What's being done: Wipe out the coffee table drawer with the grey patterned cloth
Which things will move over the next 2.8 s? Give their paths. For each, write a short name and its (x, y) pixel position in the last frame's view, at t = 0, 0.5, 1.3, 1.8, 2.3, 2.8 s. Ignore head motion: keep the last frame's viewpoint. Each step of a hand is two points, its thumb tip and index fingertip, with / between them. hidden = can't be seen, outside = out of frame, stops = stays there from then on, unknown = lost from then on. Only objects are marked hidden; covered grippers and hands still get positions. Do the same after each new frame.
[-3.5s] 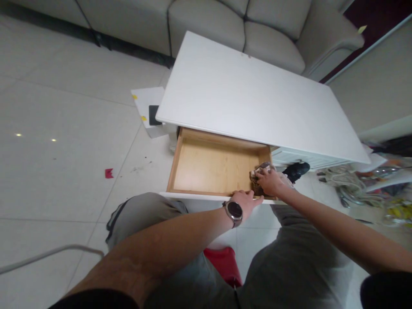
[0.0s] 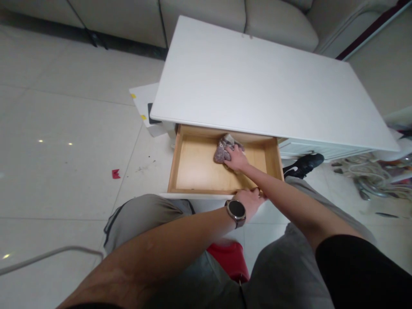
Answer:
grey patterned cloth: (226, 149) (192, 168) (251, 174) (212, 173) (204, 152) (251, 160)
right hand: (225, 161)/(226, 149) (196, 176)/(188, 168) (256, 186)/(247, 171) (215, 184)/(205, 173) (210, 163)/(202, 152) (259, 165)/(251, 156)

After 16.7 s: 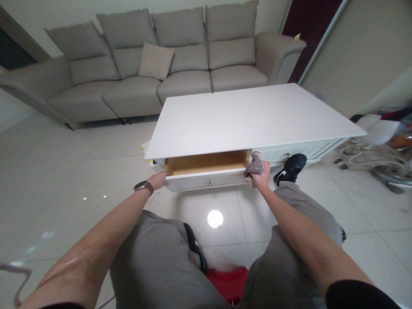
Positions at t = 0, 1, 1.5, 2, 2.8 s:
grey patterned cloth: (255, 165) (257, 168) (250, 182) (255, 164) (203, 175)
right hand: (251, 170)/(257, 165) (252, 173)/(264, 160) (249, 177)/(250, 171) (251, 171)/(255, 161) (199, 182)/(194, 171)

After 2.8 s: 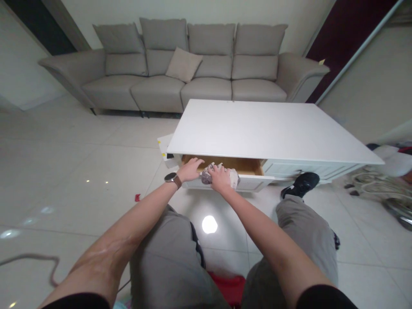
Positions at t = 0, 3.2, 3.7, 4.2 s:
grey patterned cloth: (218, 176) (216, 194) hidden hidden
left hand: (198, 173)/(205, 163) (220, 192)/(222, 191) unknown
right hand: (214, 182)/(210, 171) (244, 184)/(244, 179) stops

